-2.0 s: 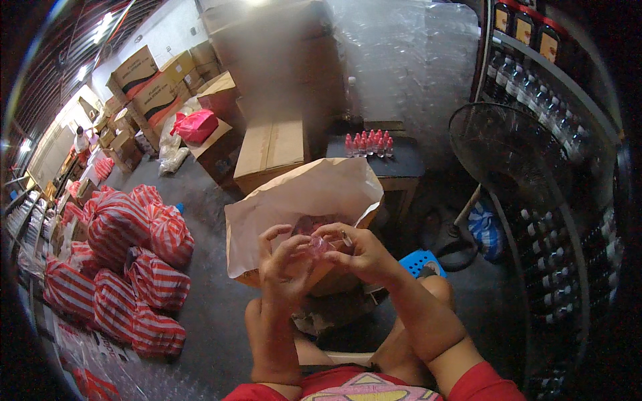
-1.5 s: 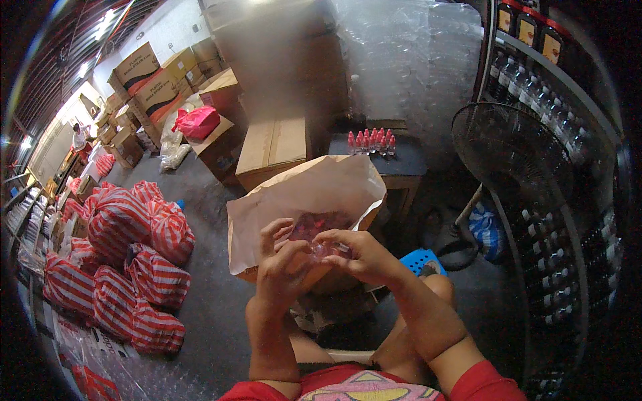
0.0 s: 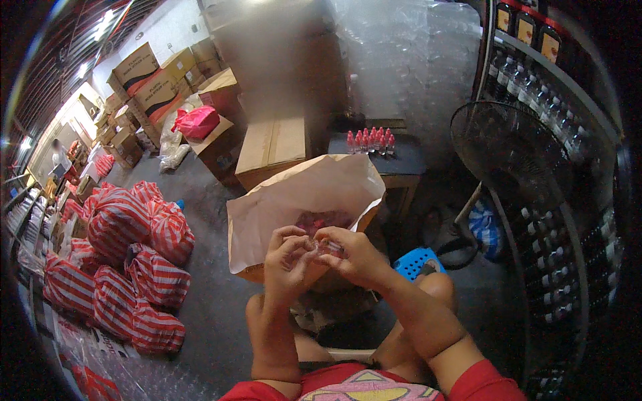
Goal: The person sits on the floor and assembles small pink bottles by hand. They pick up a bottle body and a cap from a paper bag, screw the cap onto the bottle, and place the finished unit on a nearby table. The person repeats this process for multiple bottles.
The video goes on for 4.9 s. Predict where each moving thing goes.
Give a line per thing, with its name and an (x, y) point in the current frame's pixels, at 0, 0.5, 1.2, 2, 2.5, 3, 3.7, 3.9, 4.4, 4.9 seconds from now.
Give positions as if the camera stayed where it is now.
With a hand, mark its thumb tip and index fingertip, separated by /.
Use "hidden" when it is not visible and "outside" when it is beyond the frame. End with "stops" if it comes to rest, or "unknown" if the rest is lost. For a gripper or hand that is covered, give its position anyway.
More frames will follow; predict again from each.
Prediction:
small clear plastic bottle: (323, 248) (325, 251) (361, 213) (331, 222) (337, 232) (334, 234) (336, 246) (336, 250) (361, 220) (343, 244)
pink bottle cap: hidden hidden (370, 238) hidden hidden hidden (336, 270) (342, 273) (367, 241) (357, 264)
thin metal tweezers: (334, 247) (332, 246) (391, 200) (364, 212) (365, 215) (365, 215) (357, 225) (356, 227) (385, 201) (364, 217)
left hand: (313, 253)/(310, 246) (314, 253)/(312, 246) (307, 253)/(302, 248) (331, 233)/(323, 214) (337, 245)/(325, 230) (338, 244)/(325, 234) (327, 249)/(323, 243) (324, 250)/(323, 246) (332, 256)/(333, 251) (337, 253)/(331, 243)
right hand: (319, 258)/(319, 238) (326, 261)/(325, 240) (365, 207)/(359, 197) (344, 222)/(333, 205) (346, 222)/(334, 221) (344, 221)/(333, 218) (336, 229)/(327, 232) (335, 231)/(325, 234) (371, 200)/(350, 206) (346, 221)/(327, 228)

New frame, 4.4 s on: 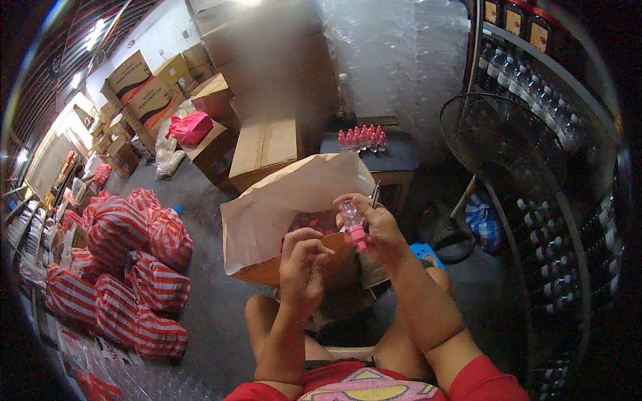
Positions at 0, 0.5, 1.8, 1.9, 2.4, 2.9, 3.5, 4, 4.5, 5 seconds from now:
small clear plastic bottle: (351, 217) (334, 241) (331, 242) (336, 232) (339, 220) (296, 230) (275, 245) stops
pink bottle cap: (358, 238) (349, 260) (343, 262) (348, 251) (340, 245) (272, 226) (256, 230) (261, 231) (252, 234) (256, 236)
thin metal tweezers: (374, 197) (354, 213) (352, 217) (362, 211) (368, 206) (340, 227) (299, 250) stops
left hand: (323, 253)/(324, 249) (328, 250)/(322, 240) (320, 248)/(318, 242) (324, 253)/(324, 247) (269, 224)/(268, 215) (277, 231)/(278, 220) (249, 235)/(260, 221) (254, 236)/(266, 223) (245, 241)/(253, 227) (249, 242)/(257, 229)
right hand: (360, 197)/(339, 203) (336, 218)/(317, 226) (333, 220)/(317, 226) (343, 210)/(326, 216) (351, 204)/(331, 203) (317, 234)/(310, 220) (310, 261)/(302, 250) stops

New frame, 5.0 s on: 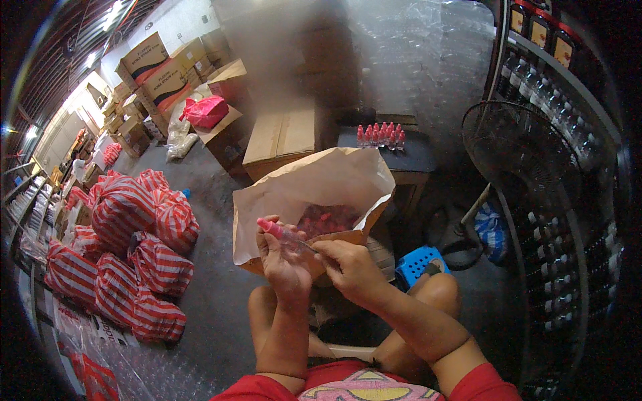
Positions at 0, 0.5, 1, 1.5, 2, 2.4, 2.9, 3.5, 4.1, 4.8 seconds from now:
small clear plastic bottle: (291, 240) (292, 240) (297, 242) (305, 246) (319, 252) (326, 252) (336, 254) (338, 249) (336, 254) (337, 258)
pink bottle cap: (270, 228) (271, 229) (276, 230) (292, 222) (314, 227) (321, 226) (334, 230) (336, 224) (335, 229) (334, 233)
thin metal tweezers: (311, 248) (312, 246) (314, 241) (350, 235) (354, 240) (365, 231) (367, 232) (375, 225) (369, 230) (365, 232)
left hand: (263, 233)/(272, 220) (267, 234)/(276, 220) (269, 236)/(280, 221) (282, 227)/(295, 217) (304, 229)/(318, 224) (311, 226)/(329, 222) (324, 231)/(340, 231) (323, 224)/(343, 220) (322, 229)/(340, 223) (323, 234)/(341, 230)
right hand: (324, 260)/(317, 245) (326, 258)/(317, 243) (324, 252)/(320, 239) (333, 245)/(337, 230) (331, 256)/(335, 239) (339, 254)/(341, 237) (346, 258)/(349, 241) (349, 251)/(353, 233) (344, 258)/(347, 237) (342, 262)/(343, 239)

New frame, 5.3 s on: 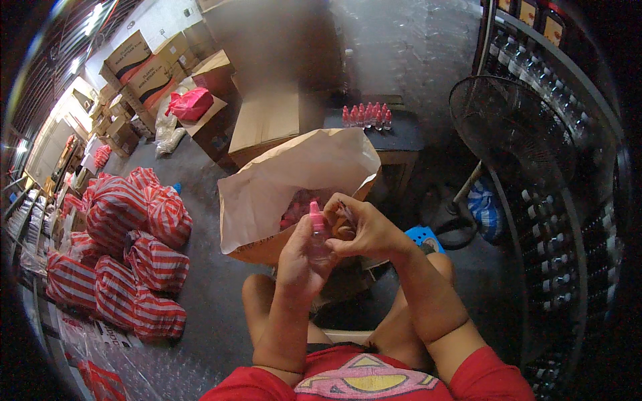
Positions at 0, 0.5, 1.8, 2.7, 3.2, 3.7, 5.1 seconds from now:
pink bottle cap: (316, 217) (301, 214) (302, 213) (302, 214) (307, 215) (304, 214) (320, 212)
thin metal tweezers: (347, 214) (342, 221) (336, 228) (346, 218) (348, 211) (344, 210) hidden
left hand: (304, 219)/(327, 208) (289, 216)/(310, 212) (292, 217)/(311, 211) (290, 217)/(310, 212) (297, 216)/(318, 212) (295, 215)/(316, 206) (321, 223)/(322, 203)
right hand: (327, 244)/(326, 223) (324, 238)/(324, 226) (320, 240)/(319, 224) (321, 241)/(321, 227) (322, 234)/(328, 226) (318, 232)/(317, 218) (326, 233)/(329, 228)

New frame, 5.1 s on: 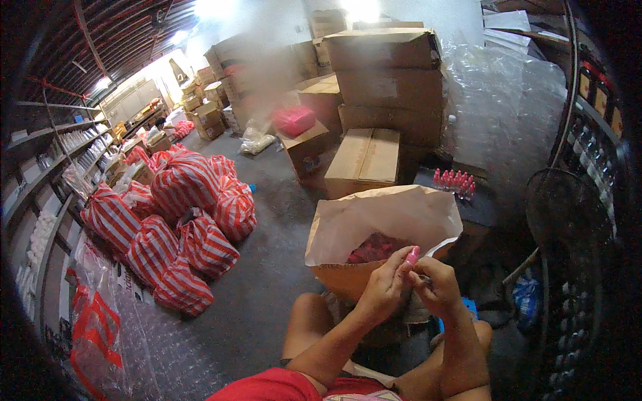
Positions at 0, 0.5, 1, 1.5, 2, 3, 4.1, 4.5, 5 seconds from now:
small clear plastic bottle: (404, 274) (393, 276) (400, 274) (408, 291) (411, 284) (374, 249) (411, 243) (415, 240) (422, 236)
pink bottle cap: (412, 257) (403, 257) (407, 255) (427, 271) (425, 262) (375, 228) (404, 223) (408, 220) (416, 216)
thin metal tweezers: hidden hidden hidden (466, 275) (478, 246) (423, 230) hidden hidden (439, 240)
left hand: (413, 264)/(413, 250) (392, 255)/(408, 254) (405, 255)/(410, 245) (412, 268)/(430, 257) (410, 259)/(426, 251) (373, 234)/(380, 224) (394, 209)/(405, 213) (408, 216)/(411, 209) (394, 213)/(393, 208)
right hand: (411, 275)/(413, 272) (418, 275)/(420, 273) (402, 280)/(406, 270) (439, 270)/(428, 280) (463, 239)/(459, 255) (410, 228)/(413, 226) (424, 235)/(407, 246) (430, 237)/(416, 247) (425, 234)/(419, 244)

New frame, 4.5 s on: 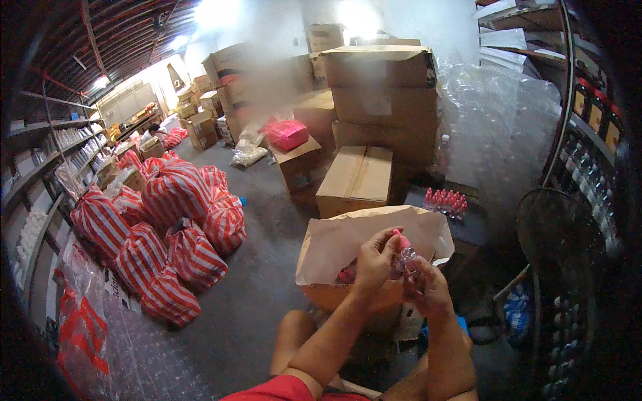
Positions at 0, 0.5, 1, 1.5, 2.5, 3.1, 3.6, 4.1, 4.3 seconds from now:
small clear plastic bottle: (407, 262) (414, 257) (403, 261) (418, 262) (420, 265) (417, 264) (421, 257) (419, 260) (415, 254)
thin metal tweezers: hidden (431, 261) hidden hidden hidden hidden (439, 264) (434, 273) hidden
left hand: (401, 237)/(404, 231) (387, 234)/(386, 229) (401, 240)/(402, 240) (409, 250)/(405, 245) (416, 244)/(402, 253) (407, 243)/(396, 253) (408, 240)/(400, 253) (407, 240)/(400, 257) (401, 233)/(396, 248)
right hand: (422, 259)/(409, 268) (417, 255)/(411, 264) (411, 261)/(406, 262) (431, 251)/(413, 259) (431, 251)/(418, 268) (430, 254)/(417, 259) (431, 251)/(424, 251) (429, 257)/(426, 252) (423, 252)/(423, 246)

